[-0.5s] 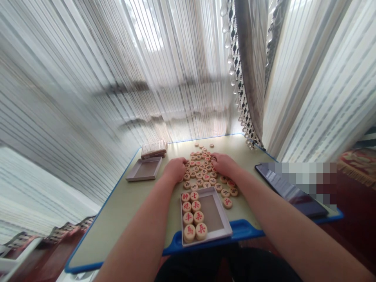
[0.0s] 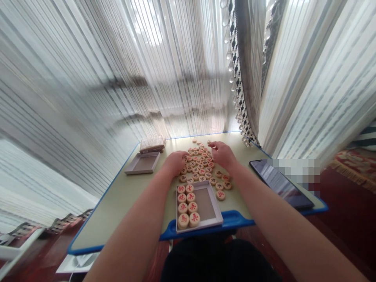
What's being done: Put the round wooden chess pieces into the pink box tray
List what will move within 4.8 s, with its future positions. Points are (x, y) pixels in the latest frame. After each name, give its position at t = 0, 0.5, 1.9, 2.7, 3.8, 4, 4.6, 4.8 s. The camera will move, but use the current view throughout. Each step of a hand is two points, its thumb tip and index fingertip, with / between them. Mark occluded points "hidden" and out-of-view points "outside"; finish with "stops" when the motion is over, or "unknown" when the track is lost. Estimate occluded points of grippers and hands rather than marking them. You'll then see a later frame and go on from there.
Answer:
round wooden chess piece: hidden hidden hidden (206, 158) (210, 187) (214, 184) (211, 188) (211, 188)
left hand: (183, 158)/(189, 155) (184, 158)/(188, 158) (197, 156)/(196, 151) (199, 159)/(196, 155) (181, 163)/(182, 172) (179, 169)/(180, 180) stops
right hand: (215, 148)/(208, 146) (207, 159)/(201, 159) (202, 155)/(196, 146) (199, 163)/(198, 158) (206, 193)/(204, 191) (208, 191)/(208, 187) (207, 195)/(206, 189) (207, 194)/(204, 190)

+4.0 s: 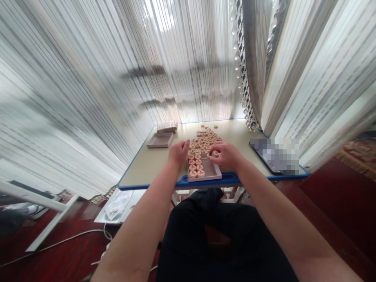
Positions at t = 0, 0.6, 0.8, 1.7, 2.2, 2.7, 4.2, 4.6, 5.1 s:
left hand: (189, 141)/(188, 152) (190, 140)/(190, 153) (190, 141)/(190, 153) (192, 143)/(190, 154) (193, 144)/(190, 155) (192, 144)/(190, 154) (191, 145)/(189, 154) (187, 137)/(187, 139) (195, 136)/(196, 136)
right hand: (210, 158)/(210, 157) (209, 162)/(209, 159) (209, 161)/(207, 159) (211, 161)/(208, 159) (211, 159)/(207, 158) (212, 159)/(207, 159) (213, 151)/(209, 150) (211, 140)/(209, 140) (210, 138)/(209, 137)

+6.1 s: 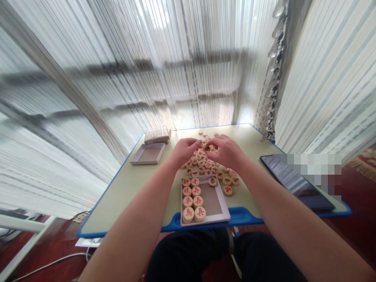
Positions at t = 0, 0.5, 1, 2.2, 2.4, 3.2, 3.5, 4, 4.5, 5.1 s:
round wooden chess piece: (211, 147) (208, 145) (206, 143) (209, 153) (213, 163) (218, 175) (219, 175) (218, 177) (220, 177) (220, 180)
left hand: (203, 142)/(203, 145) (205, 144)/(204, 145) (206, 148)/(204, 142) (198, 143)/(201, 142) (199, 150)/(202, 149) (208, 178)/(212, 180) (208, 179)/(212, 181) (199, 165)/(201, 166) (196, 163)/(198, 166) (195, 163)/(196, 166)
right hand: (207, 152)/(207, 148) (206, 151)/(206, 144) (208, 148)/(205, 142) (207, 159)/(206, 153) (209, 172)/(207, 164) (215, 183)/(212, 177) (216, 183)/(211, 176) (216, 183)/(212, 174) (216, 183)/(211, 177) (217, 188)/(213, 184)

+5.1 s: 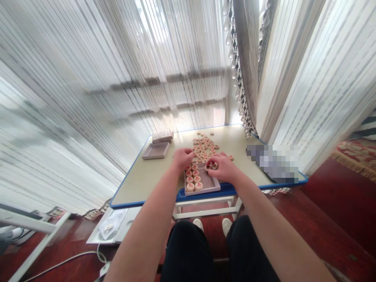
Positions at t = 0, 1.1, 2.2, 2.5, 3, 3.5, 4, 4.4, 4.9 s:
round wooden chess piece: (213, 166) (212, 172) (214, 171) (214, 171) (214, 170) (209, 172) stops
left hand: (194, 154)/(195, 157) (193, 155)/(193, 159) (194, 155)/(195, 158) (196, 156)/(197, 158) (196, 156)/(197, 159) (196, 156)/(197, 158) (180, 138)/(190, 143) (173, 137)/(185, 140) (171, 138)/(181, 142)
right hand: (210, 171)/(208, 168) (208, 177)/(207, 177) (209, 176)/(205, 175) (210, 175)/(206, 175) (210, 175)/(206, 174) (221, 154)/(218, 153) (221, 156)/(220, 153) (219, 157)/(219, 156) (213, 135)/(212, 135)

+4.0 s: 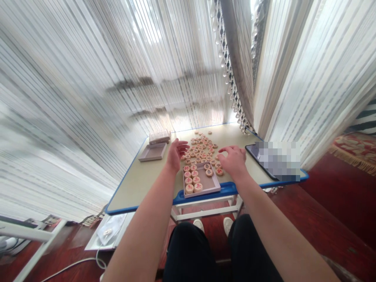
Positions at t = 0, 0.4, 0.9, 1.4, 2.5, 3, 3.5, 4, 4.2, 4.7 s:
left hand: (177, 138)/(187, 143) (169, 138)/(182, 140) (167, 139)/(178, 142) (162, 139)/(173, 142) (178, 151)/(184, 149) (172, 151)/(178, 149) (174, 151)/(178, 149) (178, 152)/(183, 149) (181, 154)/(185, 150) (179, 155)/(183, 147)
right hand: (220, 155)/(219, 153) (218, 156)/(218, 155) (211, 134)/(210, 134) (215, 145)/(212, 146) (194, 156)/(190, 157) (197, 155)/(194, 157) (194, 153)/(195, 156) (197, 155)/(195, 156) (198, 151)/(198, 153) (211, 144)/(209, 146)

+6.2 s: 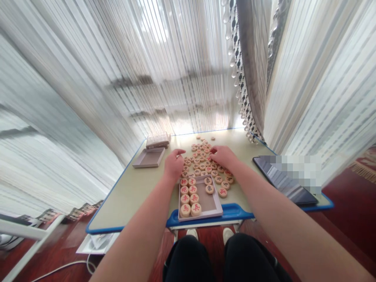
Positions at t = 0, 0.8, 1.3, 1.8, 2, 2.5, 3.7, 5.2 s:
round wooden chess piece: (178, 156) (183, 161) (187, 160) (186, 160) (187, 163) hidden hidden hidden
round wooden chess piece: (211, 152) (198, 153) (197, 153) (198, 153) (196, 154) (199, 153) (212, 176) (218, 171)
left hand: (180, 157)/(185, 152) (192, 156)/(195, 152) (198, 158)/(198, 150) (198, 159)/(196, 154) (198, 160)/(197, 153) (198, 159)/(199, 152) (199, 175)/(206, 180) (181, 160)/(190, 163)
right hand: (212, 155)/(210, 153) (200, 154)/(198, 152) (198, 154)/(197, 154) (198, 159)/(195, 153) (198, 158)/(196, 153) (198, 158)/(195, 151) (208, 181)/(205, 178) (211, 173)/(210, 166)

